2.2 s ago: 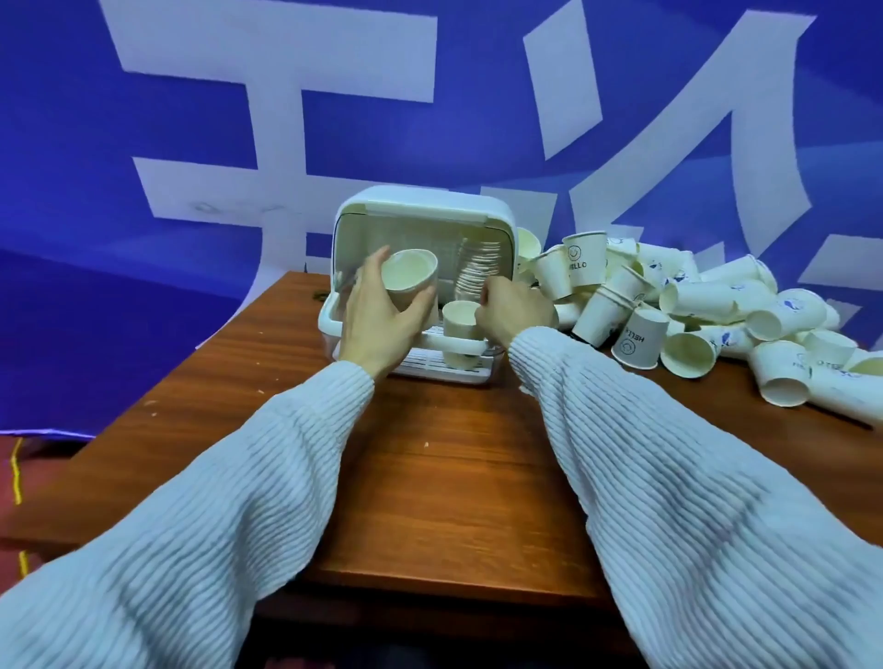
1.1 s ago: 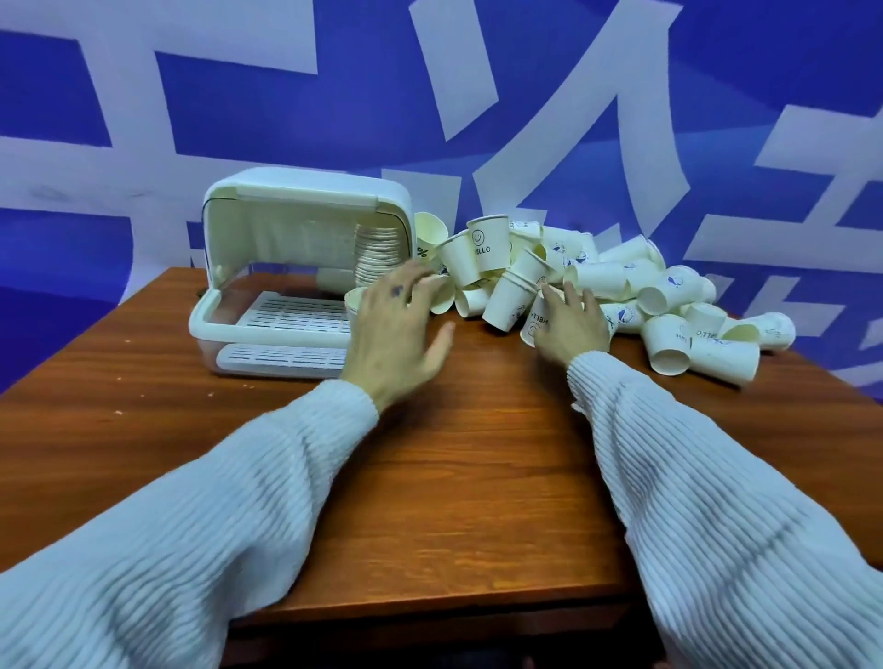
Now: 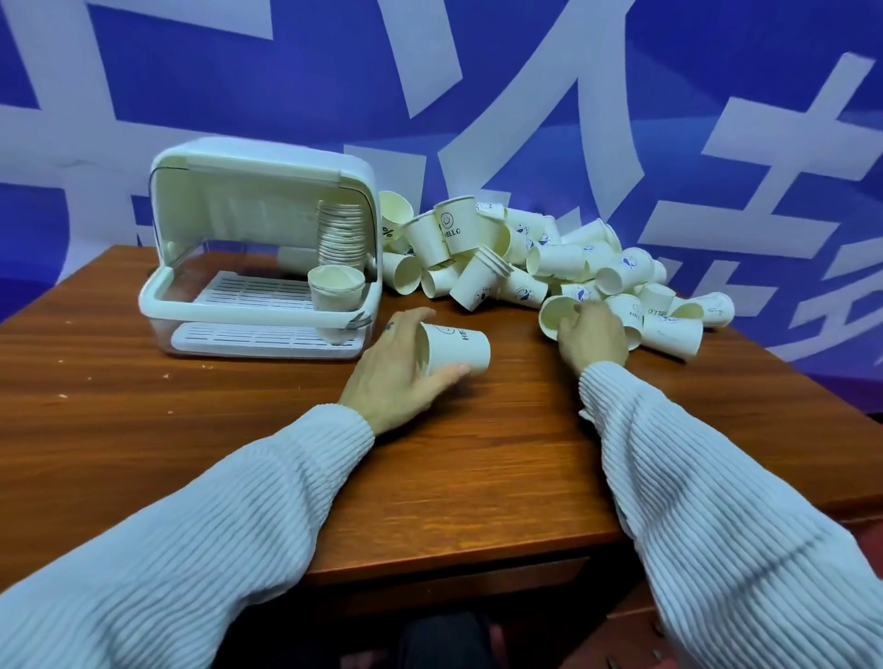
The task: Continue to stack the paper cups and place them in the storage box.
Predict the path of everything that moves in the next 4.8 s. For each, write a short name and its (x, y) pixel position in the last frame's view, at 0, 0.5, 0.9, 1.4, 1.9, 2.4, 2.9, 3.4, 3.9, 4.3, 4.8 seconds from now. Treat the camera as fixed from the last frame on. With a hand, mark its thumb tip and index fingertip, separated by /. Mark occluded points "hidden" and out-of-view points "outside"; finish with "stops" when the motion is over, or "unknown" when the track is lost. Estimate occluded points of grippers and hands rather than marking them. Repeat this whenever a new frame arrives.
HELLO smiley paper cup: (454, 349) (315, 255) (247, 245) (338, 248) (330, 264) (323, 279) (323, 279) (323, 279) (323, 279) (323, 279) hidden
paper cup with percent sign: (557, 317) (404, 234) (334, 272) hidden hidden hidden hidden hidden hidden hidden hidden
HELLO smiley paper cup: (626, 317) (626, 317) (626, 317) (626, 317) (626, 317) (626, 317) (626, 317) (626, 314) (583, 301) (447, 228) (222, 213)
paper cup with blue logo: (671, 335) (671, 335) (671, 335) (671, 335) (671, 335) (671, 335) (671, 335) (667, 335) (623, 324) (492, 259) (324, 246)
left hand: (466, 365)/(429, 308) (311, 243)/(264, 231) (240, 232)/(201, 197) (345, 234)/(342, 203) (383, 292)/(365, 251) (574, 349)/(573, 307) (631, 351)/(620, 311) (641, 342)/(613, 310) (583, 325)/(566, 273) (458, 246)/(414, 183) (268, 231)/(177, 149)
right hand: (571, 319)/(579, 313) (448, 234)/(442, 215) (368, 257)/(356, 248) (373, 272)/(355, 266) (395, 287)/(379, 277) (590, 331)/(579, 319) (682, 339)/(702, 338) (692, 341)/(687, 338) (650, 329)/(642, 326) (521, 259)/(512, 261) (337, 244)/(323, 239)

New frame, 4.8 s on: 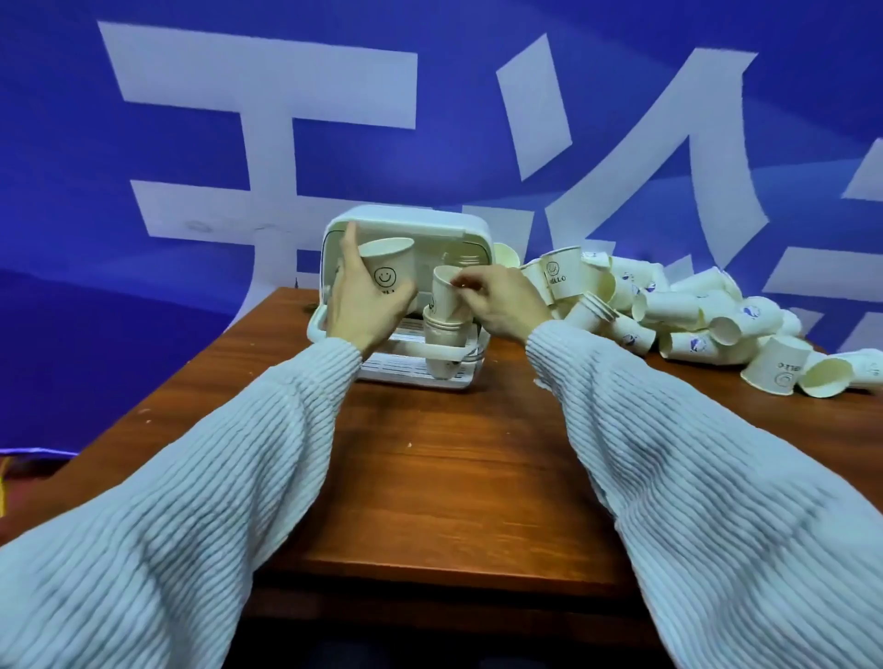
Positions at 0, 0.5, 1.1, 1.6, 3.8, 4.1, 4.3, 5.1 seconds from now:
HELLO smiley paper cup: (388, 266) (421, 260) (462, 306) (462, 306) hidden hidden hidden hidden
paper cup with blue logo: (450, 291) (447, 312) hidden hidden hidden hidden hidden hidden
short bunch of nested paper cups: (586, 314) (586, 314) (593, 311) (582, 330) (460, 302) (460, 302) (460, 302) hidden
HELLO smiley paper cup: (563, 272) (563, 272) (563, 272) (563, 272) (563, 272) (531, 384) (543, 352) (466, 330)
left hand: (413, 279)/(355, 219) (446, 277)/(399, 230) (489, 309)/(464, 280) (555, 383)/(553, 340) (481, 317)/(434, 280) (483, 313)/(443, 271) (523, 343)/(513, 300) (490, 336)/(449, 277)
right hand: (461, 289)/(449, 285) (472, 321)/(462, 294) (542, 327)/(542, 314) (595, 331)/(596, 335) unknown

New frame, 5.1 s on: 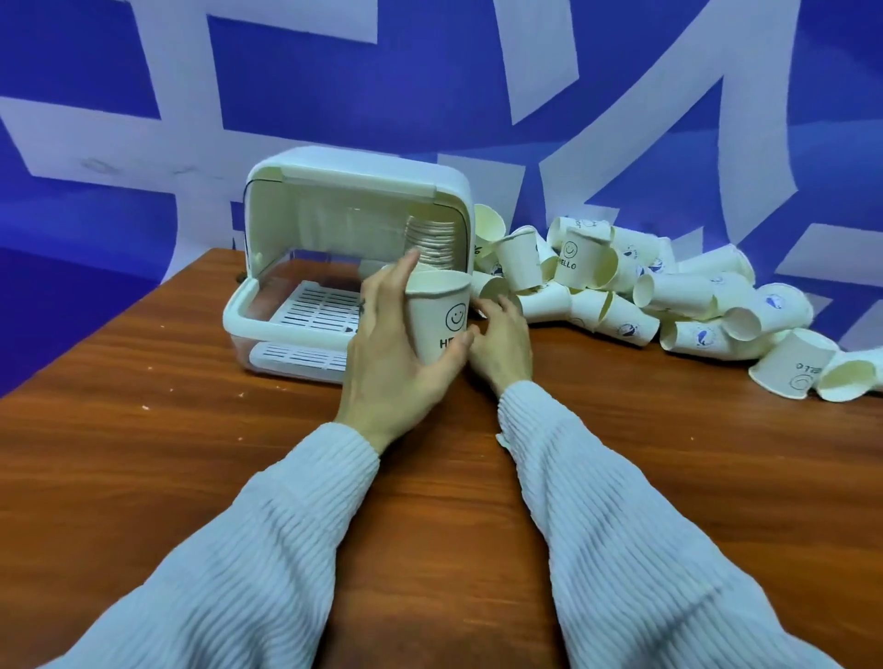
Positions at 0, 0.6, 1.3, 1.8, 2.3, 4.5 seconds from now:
HELLO smiley paper cup: (437, 314) (430, 314) (365, 273) (337, 260) (368, 210) (418, 272)
white paper cup: (490, 290) (487, 293) (513, 264) (402, 279) (419, 277) hidden
paper cup with percent sign: (520, 259) (520, 259) hidden hidden hidden (519, 287)
left hand: (464, 336)/(411, 254) (456, 334)/(400, 253) (407, 281)/(302, 208) (374, 265)/(269, 203) (406, 224)/(340, 177) (522, 359)/(480, 324)
right hand: (475, 330)/(471, 301) (474, 333)/(466, 315) (539, 285)/(542, 258) (421, 283)/(391, 270) (443, 307)/(450, 253) (506, 317)/(548, 282)

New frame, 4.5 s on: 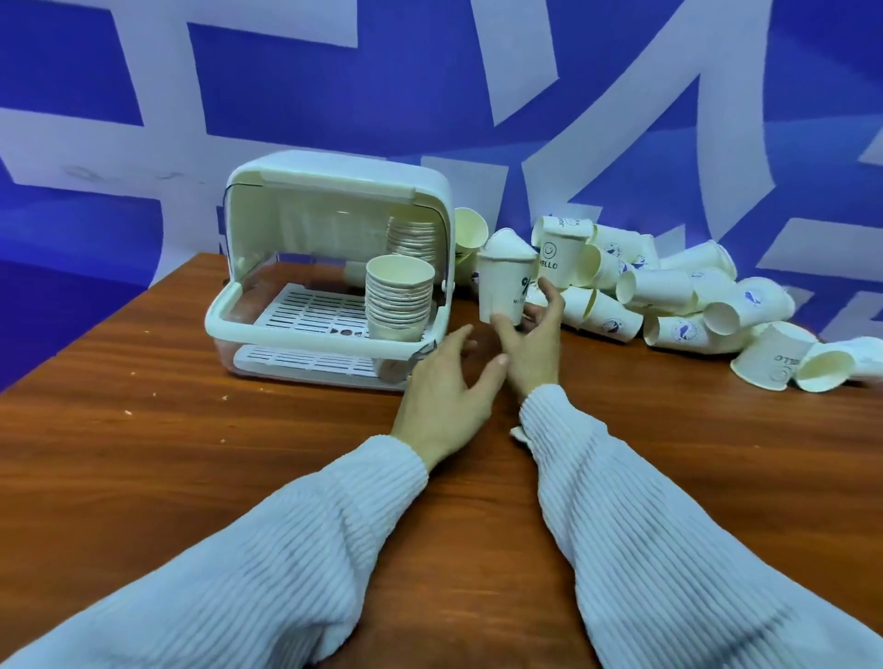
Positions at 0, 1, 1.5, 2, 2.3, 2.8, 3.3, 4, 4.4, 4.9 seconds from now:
paper cup with percent sign: (504, 287) (499, 358) (395, 261) (314, 237) (339, 223) (370, 217) (389, 265) stops
HELLO smiley paper cup: (560, 257) (557, 258) (519, 189) (391, 271) hidden hidden hidden hidden hidden hidden
white printed paper cup: (523, 304) (523, 304) (523, 304) (523, 304) (523, 304) (523, 304) (523, 304) (516, 304) (520, 306) (508, 392)
left hand: (504, 358)/(465, 325) (525, 378)/(480, 320) (421, 267)/(367, 237) (336, 230)/(283, 216) (379, 241)/(292, 192) (402, 245)/(339, 179) (389, 256)/(382, 247) (470, 316)/(448, 261) (503, 360)/(500, 314) (518, 409)/(514, 336)
right hand: (490, 317)/(531, 281) (565, 261)/(571, 226) (556, 214)/(547, 205) (384, 300)/(379, 270) (373, 314)/(382, 291) (373, 317)/(409, 253) (382, 310)/(407, 262) (508, 306)/(541, 269) (544, 310)/(548, 288) (579, 344)/(584, 318)

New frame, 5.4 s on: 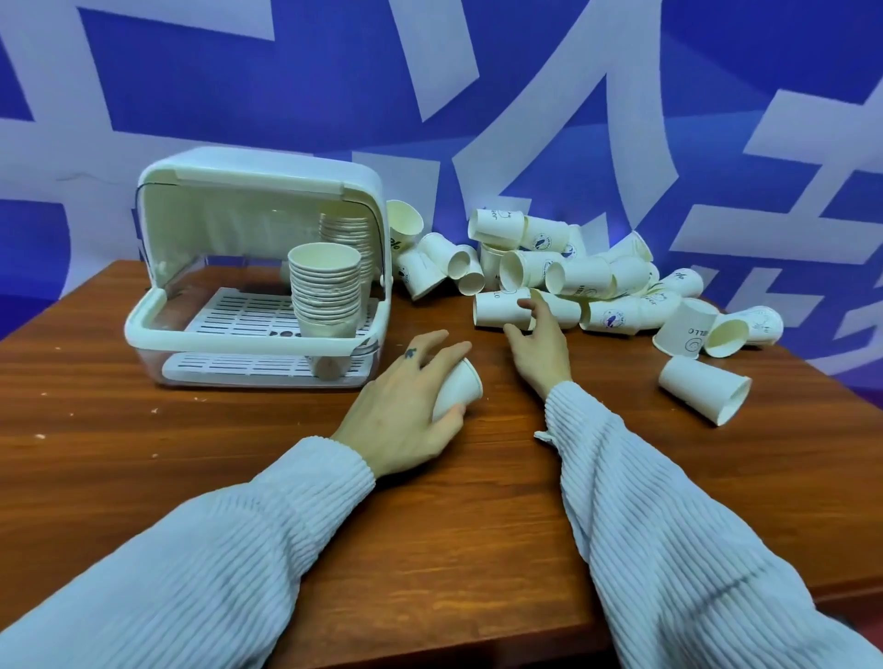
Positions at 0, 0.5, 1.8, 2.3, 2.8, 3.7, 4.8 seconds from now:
white printed paper cup: (457, 388) (442, 366) (200, 228) (278, 188) (318, 197) (329, 248) (322, 252)
white printed paper cup: (502, 309) (472, 328) (294, 238) (319, 253) hidden hidden hidden
paper cup with blue logo: (705, 389) (705, 389) (705, 389) (705, 389) (705, 389) (705, 389) (607, 391)
left hand: (463, 405)/(466, 336) (453, 381)/(439, 327) (216, 216)/(125, 178) (305, 194)/(236, 149) (338, 211)/(284, 162) (352, 272)/(320, 218) (588, 420)/(567, 328)
right hand: (508, 325)/(518, 303) (487, 321)/(507, 326) (333, 245)/(338, 251) (305, 295)/(337, 224) (281, 288)/(358, 211) (342, 311)/(385, 240) (577, 385)/(592, 358)

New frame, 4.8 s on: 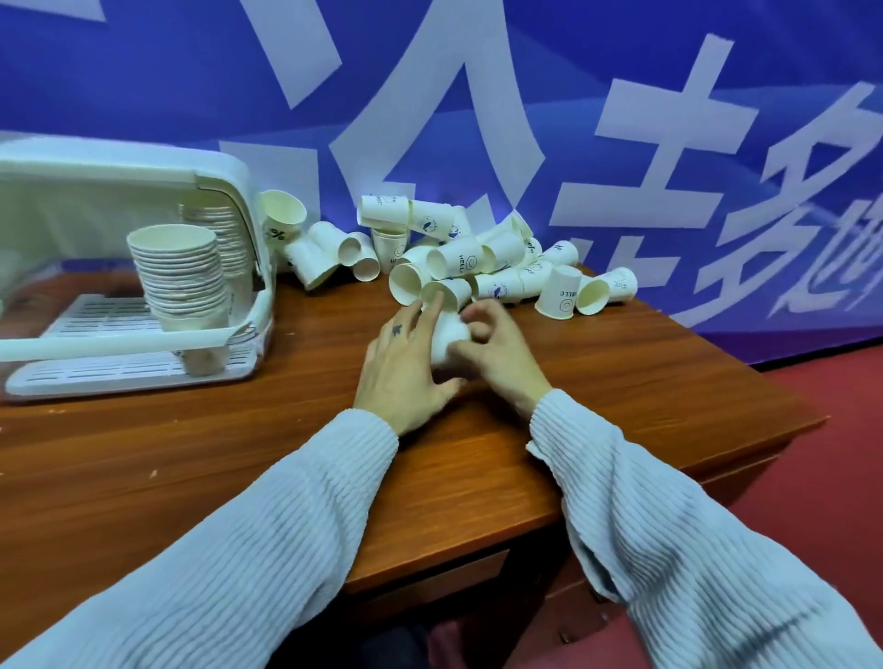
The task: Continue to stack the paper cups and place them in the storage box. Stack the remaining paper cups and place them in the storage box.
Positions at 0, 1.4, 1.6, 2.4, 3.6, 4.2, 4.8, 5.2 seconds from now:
stack of nested paper cups: (186, 295) (186, 295) (182, 298) (164, 264) (152, 276) stops
paper cup with blue logo: (450, 342) (3, 270) outside (133, 216) hidden hidden hidden hidden
white paper cup: (448, 294) (177, 225) (180, 237) hidden hidden hidden hidden hidden
HELLO smiley paper cup: (455, 258) (455, 258) (455, 258) (455, 258) (455, 258) (448, 277) (306, 323) (298, 316)
left hand: (463, 378)/(437, 297) (85, 269)/outside (90, 200)/outside (192, 284)/(96, 196) (276, 287)/(274, 276) (365, 339)/(362, 322) (335, 308)/(270, 287) (339, 305)/(270, 270)
right hand: (452, 348)/(462, 322) (205, 212)/(190, 213) (192, 226)/(170, 229) (215, 221)/(223, 225) (293, 281)/(280, 269) (437, 291)/(471, 295) (371, 289)/(367, 302) (392, 299)/(414, 298)

